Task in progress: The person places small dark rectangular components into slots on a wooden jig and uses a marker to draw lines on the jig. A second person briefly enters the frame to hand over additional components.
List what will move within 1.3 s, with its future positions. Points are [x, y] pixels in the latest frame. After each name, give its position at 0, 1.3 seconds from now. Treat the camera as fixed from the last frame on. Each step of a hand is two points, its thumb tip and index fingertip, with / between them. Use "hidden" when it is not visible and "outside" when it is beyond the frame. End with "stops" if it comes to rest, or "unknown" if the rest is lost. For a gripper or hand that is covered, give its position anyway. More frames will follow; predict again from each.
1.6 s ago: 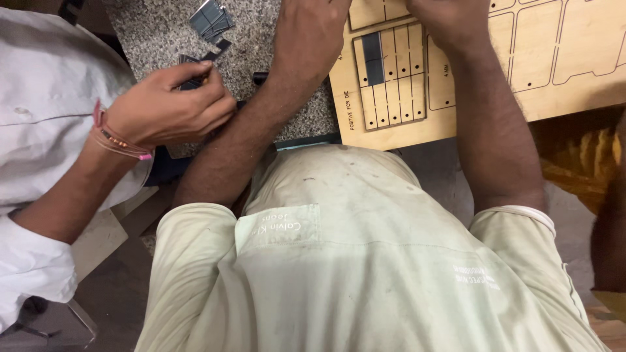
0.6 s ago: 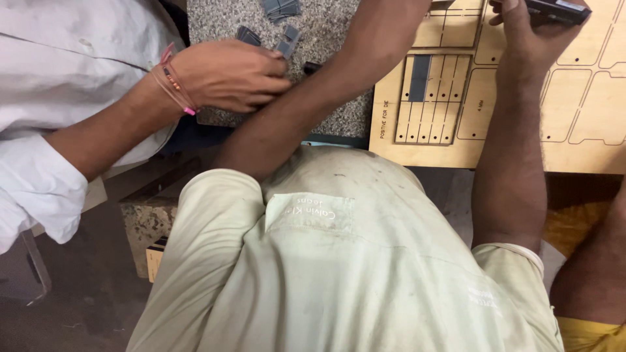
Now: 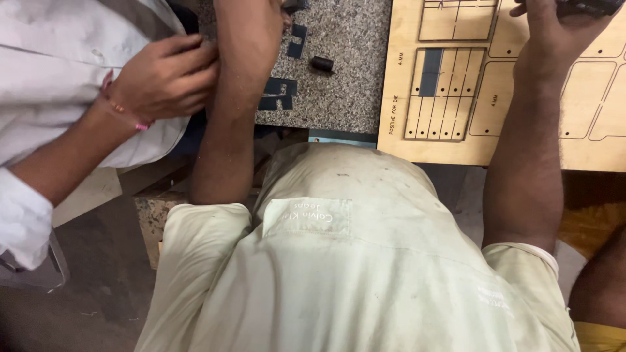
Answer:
left hand: outside [290, 21]/[288, 9]

